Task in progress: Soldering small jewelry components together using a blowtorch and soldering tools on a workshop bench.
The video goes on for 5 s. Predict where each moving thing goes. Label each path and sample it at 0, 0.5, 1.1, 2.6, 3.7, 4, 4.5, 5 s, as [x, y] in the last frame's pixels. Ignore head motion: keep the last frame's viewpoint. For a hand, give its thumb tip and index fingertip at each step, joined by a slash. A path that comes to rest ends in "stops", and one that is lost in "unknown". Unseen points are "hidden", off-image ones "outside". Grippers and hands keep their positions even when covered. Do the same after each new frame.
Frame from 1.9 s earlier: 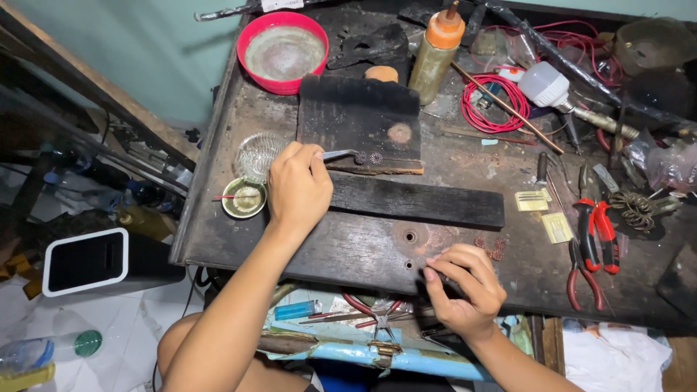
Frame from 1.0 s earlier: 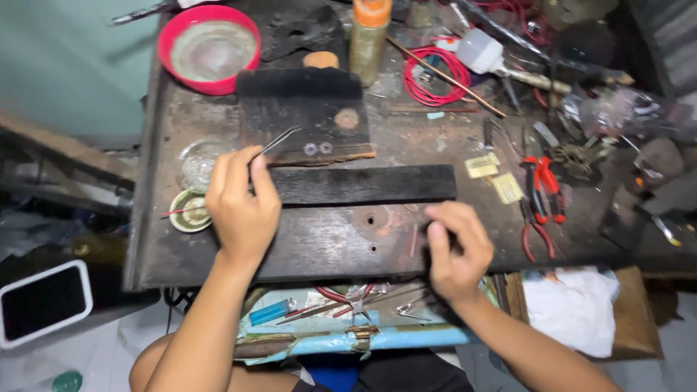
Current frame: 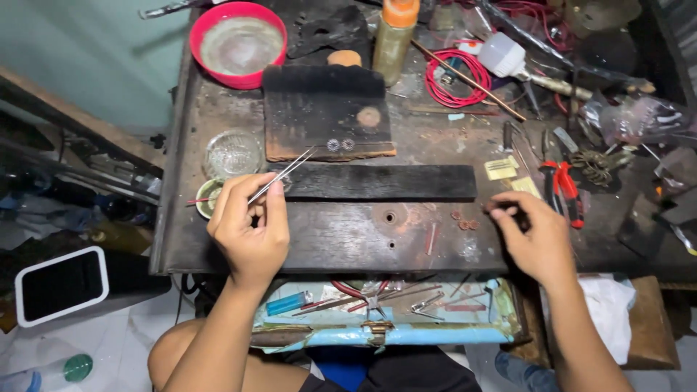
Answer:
metal tweezers: [280, 175] [268, 174] [348, 193] [336, 185] [326, 186] stops
small beaded copper ring: [487, 207] [389, 175] [405, 159] [373, 185] stops
left hand: [270, 182]/[274, 177] [261, 179]/[259, 176] [343, 194]/[348, 192] [326, 190]/[330, 188] [314, 190]/[317, 188] stops
right hand: [498, 212]/[493, 202] [396, 177]/[387, 167] [409, 162]/[405, 154] [380, 186]/[373, 180] [378, 184]/[375, 174] stops

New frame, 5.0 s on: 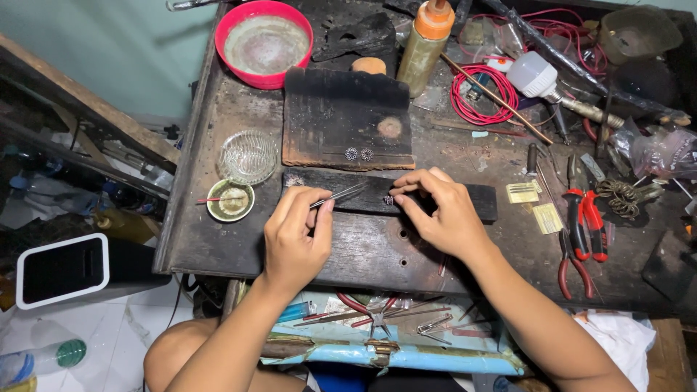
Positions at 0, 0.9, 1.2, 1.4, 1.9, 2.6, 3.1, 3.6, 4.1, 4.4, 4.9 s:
metal tweezers: [338, 195] [339, 196] [337, 197] [326, 211] [314, 253] [325, 256] [325, 251] [325, 250] [326, 250] [324, 250] [333, 268]
left hand: [325, 199]/[329, 198] [327, 200]/[331, 198] [329, 203]/[330, 201] [328, 213]/[319, 211] [326, 253]/[324, 248] [334, 255]/[333, 253] [333, 249]/[332, 248] [333, 248]/[332, 246] [335, 249]/[334, 245] [333, 248]/[332, 247] [345, 266]/[347, 267]
right hand: [398, 197]/[397, 186] [400, 198]/[399, 187] [401, 197]/[401, 186] [411, 193]/[411, 185] [450, 189]/[456, 195] [379, 357]/[402, 352] [376, 368]/[399, 360] stops

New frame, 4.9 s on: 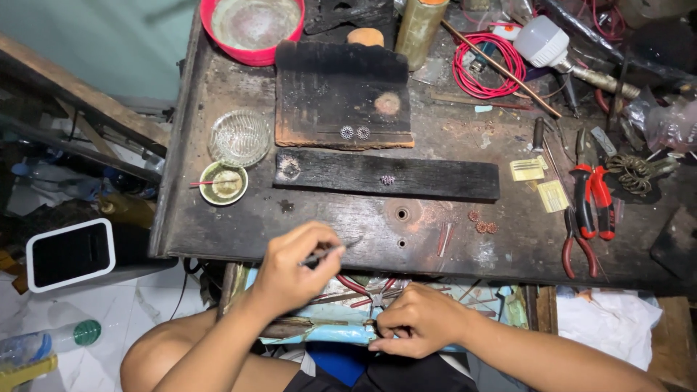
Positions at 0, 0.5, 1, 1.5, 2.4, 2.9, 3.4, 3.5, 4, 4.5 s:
metal tweezers: [327, 253] [333, 262] [327, 279] [362, 266] [368, 263] [367, 264] [365, 262] [363, 263] [366, 263] [355, 254]
left hand: [338, 250]/[341, 251] [340, 264]/[337, 263] [324, 291]/[332, 295] [366, 267]/[376, 287] [369, 270]/[379, 296] [369, 270]/[378, 296] [366, 269]/[374, 296] [363, 272]/[372, 298] [368, 269]/[376, 297] [355, 261]/[364, 286]

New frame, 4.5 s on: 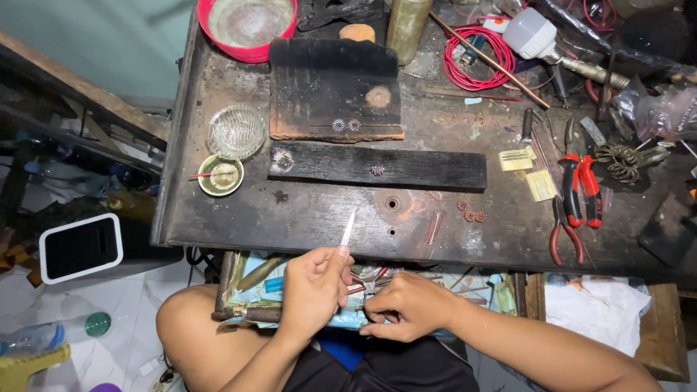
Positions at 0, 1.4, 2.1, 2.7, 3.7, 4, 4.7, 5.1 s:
metal tweezers: [345, 240] [343, 256] [340, 249] [347, 252] [333, 227] [333, 223] [314, 233] [319, 241]
left hand: [345, 246]/[353, 270] [343, 262]/[353, 284] [339, 256]/[348, 282] [345, 261]/[354, 284] [333, 233]/[335, 222] [332, 228]/[331, 226] [327, 236]/[323, 233] [332, 241]/[327, 240]
right hand: [361, 332]/[388, 321] [361, 331]/[388, 322] [361, 332]/[388, 323] [360, 333]/[388, 321] [360, 331]/[387, 322] [360, 329]/[390, 321] [356, 330]/[374, 313] [356, 331]/[375, 317]

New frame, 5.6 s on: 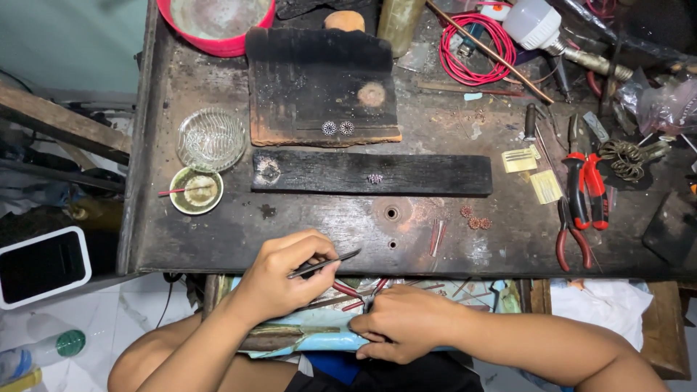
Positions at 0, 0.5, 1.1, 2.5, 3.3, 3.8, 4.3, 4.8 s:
metal tweezers: [323, 264] [323, 262] [314, 221] [334, 190] stops
left hand: [336, 264]/[331, 263] [336, 262]/[331, 261] [331, 219]/[323, 219] [352, 188]/[347, 185] [352, 187]/[347, 184] [352, 187]/[347, 185] [352, 186]/[347, 185] [347, 190]/[343, 189]
right hand: [358, 355]/[379, 339] [358, 355]/[379, 338] [340, 317]/[335, 294] [333, 279]/[353, 201] [334, 278]/[353, 200] [333, 278]/[352, 202] stops

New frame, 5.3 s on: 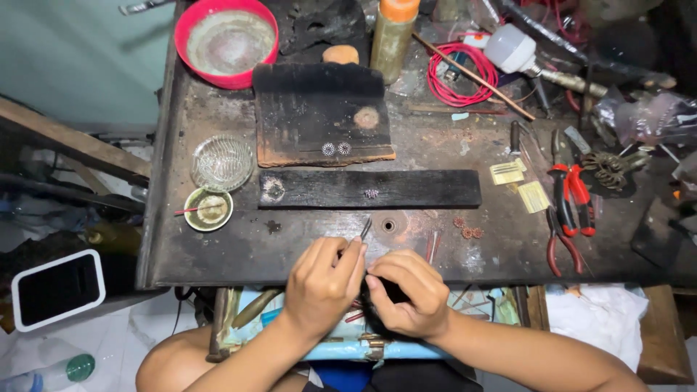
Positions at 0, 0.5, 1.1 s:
metal tweezers: [358, 240] [371, 244] [375, 260]
left hand: [363, 246]/[358, 253] [370, 257]/[366, 248] outside
right hand: [370, 275]/[371, 273] [402, 301]/[404, 303] [390, 308]/[388, 305]

